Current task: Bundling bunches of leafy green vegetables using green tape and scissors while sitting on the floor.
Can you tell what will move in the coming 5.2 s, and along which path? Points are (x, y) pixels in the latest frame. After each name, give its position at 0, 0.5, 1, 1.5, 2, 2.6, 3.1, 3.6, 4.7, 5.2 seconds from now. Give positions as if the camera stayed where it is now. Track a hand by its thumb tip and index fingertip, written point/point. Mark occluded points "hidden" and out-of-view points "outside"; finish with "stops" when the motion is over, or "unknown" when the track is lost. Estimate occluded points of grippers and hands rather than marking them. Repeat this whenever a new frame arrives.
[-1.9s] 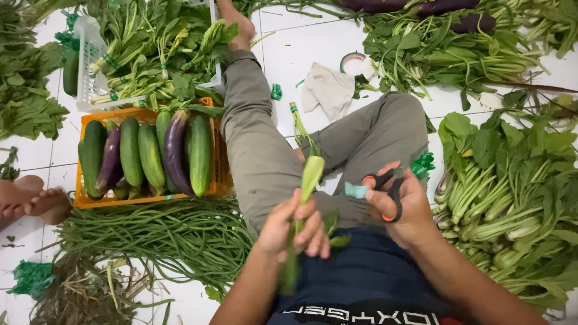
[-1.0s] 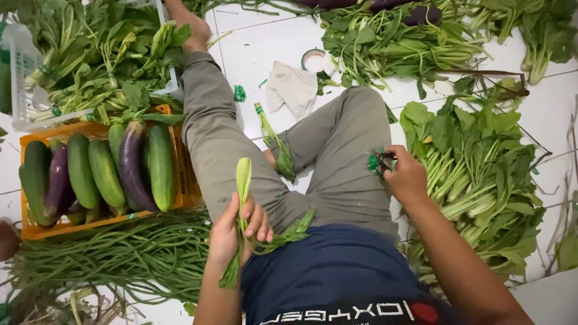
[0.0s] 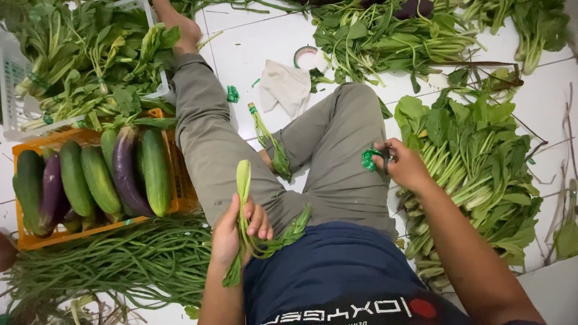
orange and black scissors: (385, 155) (385, 152) (373, 162) (379, 149) (570, 157) (483, 186) (313, 123) (263, 116) (325, 185) (323, 227)
leafy green stalk: (243, 217) (274, 207) (287, 203) (339, 194) (548, 164) hidden hidden hidden hidden hidden
leafy green stalk: (271, 144) (271, 144) (271, 144) (271, 144) (271, 144) (271, 144) (271, 144) (265, 143) (286, 183) (275, 196)
small strip of green tape: (253, 110) (253, 110) (253, 110) (253, 110) (253, 110) (253, 110) (253, 110) (245, 108) (268, 168) (266, 174)
left hand: (233, 195)/(247, 216) (273, 203)/(291, 203) (285, 200)/(302, 196) (305, 212)/(311, 187) (228, 185)/(250, 173) (213, 189)/(237, 177) (218, 187)/(241, 177) (222, 185)/(246, 175) (266, 185)/(274, 163) (266, 187)/(275, 165)
right hand: (374, 160)/(377, 151) (377, 156)/(383, 143) (350, 174)/(356, 155) (358, 163)/(354, 145) (569, 178)/(551, 160) (473, 200)/(475, 199) (299, 146)/(295, 126) (265, 129)/(261, 118) (302, 201)/(301, 181) (318, 268)/(316, 224)

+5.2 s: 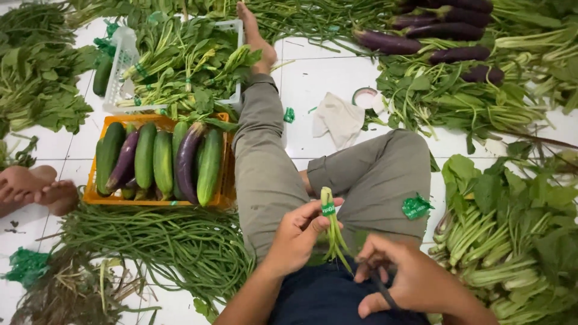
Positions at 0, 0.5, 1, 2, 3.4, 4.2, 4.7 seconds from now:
orange and black scissors: (373, 274) (361, 264) (352, 262) (380, 242) (394, 220) (400, 220) (394, 232)
leafy green stalk: (333, 230) (335, 234) (335, 236) (330, 233) (339, 231) (339, 220) (335, 230)
small strip of green tape: (329, 209) (332, 215) (334, 216) (327, 212) (354, 223) (360, 219) (347, 222)
left hand: (328, 220)/(339, 202) (332, 228)/(342, 210) (333, 230)/(343, 218) (327, 230)/(337, 206) (333, 220)/(350, 212) (345, 225)/(338, 224) (344, 232)/(333, 232)
right hand: (361, 313)/(365, 269) (360, 303)/(355, 269) (349, 298)/(345, 261) (358, 268)/(363, 226) (364, 225)/(381, 210) (369, 223)/(390, 207) (360, 240)/(381, 221)

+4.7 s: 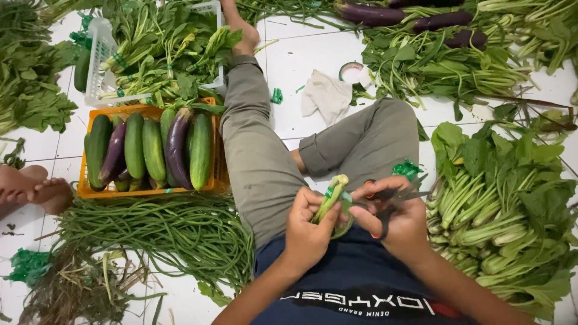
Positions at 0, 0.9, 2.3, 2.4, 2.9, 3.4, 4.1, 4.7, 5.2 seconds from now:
orange and black scissors: (387, 202) (380, 200) (426, 180) (420, 182) (428, 174) (427, 165) (426, 179) (420, 183) (435, 181)
leafy green stalk: (329, 204) (330, 204) (279, 220) (278, 220) (279, 220) (280, 216) (276, 224) (270, 225) (268, 226)
left hand: (338, 205)/(327, 206) (327, 209)/(340, 213) (270, 187)/(280, 206) (269, 187)/(281, 208) (269, 190)/(281, 209) (272, 189)/(293, 196) (266, 192)/(281, 204) (254, 191)/(269, 207) (252, 191)/(268, 209)
right hand: (353, 212)/(374, 192) (353, 213)/(365, 191) (422, 183)/(429, 171) (415, 184)/(422, 170) (416, 179)/(422, 172) (412, 174)/(421, 167) (416, 186)/(419, 175) (410, 189)/(414, 178) (419, 181)/(425, 173)

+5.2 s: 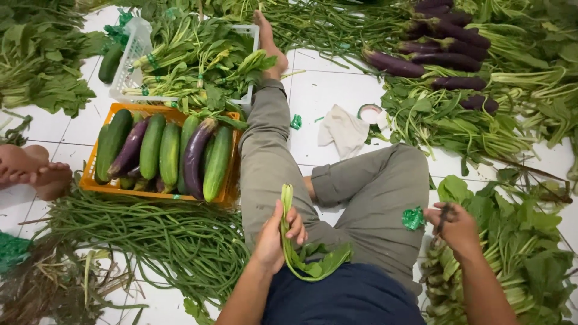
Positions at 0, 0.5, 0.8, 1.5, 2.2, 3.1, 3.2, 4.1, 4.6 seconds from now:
orange and black scissors: (444, 217) (453, 218) (449, 240) (385, 229) (375, 210) (375, 250) stops
leafy green stalk: (286, 238) (288, 237) (286, 236) (347, 221) (317, 226) (466, 246) (551, 255) hidden hidden
left hand: (275, 201)/(289, 221) (278, 203)/(299, 220) (276, 202)/(297, 218) (376, 264)/(361, 191) (325, 198)/(331, 207) (325, 232)/(327, 197) (281, 214)/(278, 187) (260, 205)/(251, 184) (251, 187)/(242, 175)
right hand: (429, 215)/(434, 207) (436, 213)/(449, 206) (435, 232)/(435, 246) (368, 232)/(401, 238) (378, 229)/(384, 224) (517, 260)/(524, 246) outside (505, 275)/(503, 265) (382, 197)/(375, 186)

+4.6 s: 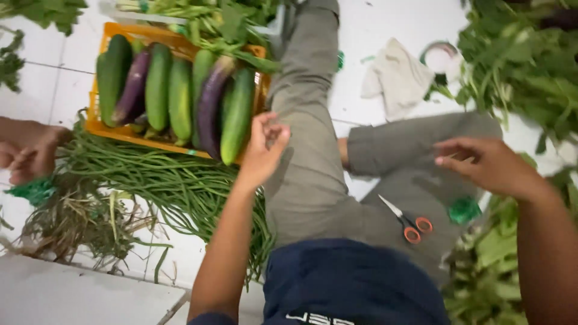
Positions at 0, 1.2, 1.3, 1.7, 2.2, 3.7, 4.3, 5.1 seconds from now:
bunch of taped leafy greens: hidden (266, 4) outside outside (316, 7) outside outside (329, 7)
left hand: (286, 134)/(276, 116) (385, 97)/(387, 101) (385, 98)/(386, 102) (389, 98)/(391, 102) (388, 98)/(388, 104) (395, 90)/(396, 94) (397, 89)/(397, 93) (402, 90)/(400, 93)
right hand: (445, 167)/(439, 150) (253, 3)/outside outside outside (288, 28)/(291, 14) outside outside outside

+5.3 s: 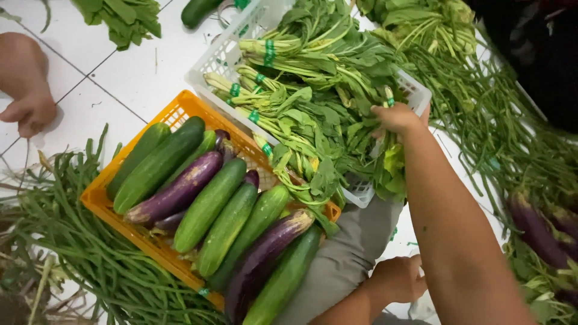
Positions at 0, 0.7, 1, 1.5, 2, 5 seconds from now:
bunch of taped leafy greens: (390, 149) (377, 141) (376, 140) (367, 145) (366, 154) (327, 95)
left hand: (428, 279)/(418, 271) (423, 265)/(410, 261) (421, 268)/(408, 262) (421, 291)/(412, 273) unknown
right hand: (376, 111)/(385, 120) (370, 104)/(368, 109) (379, 99)/(377, 103) (366, 107)/(372, 110) (371, 112)/(381, 117) (270, 98)/(289, 65)

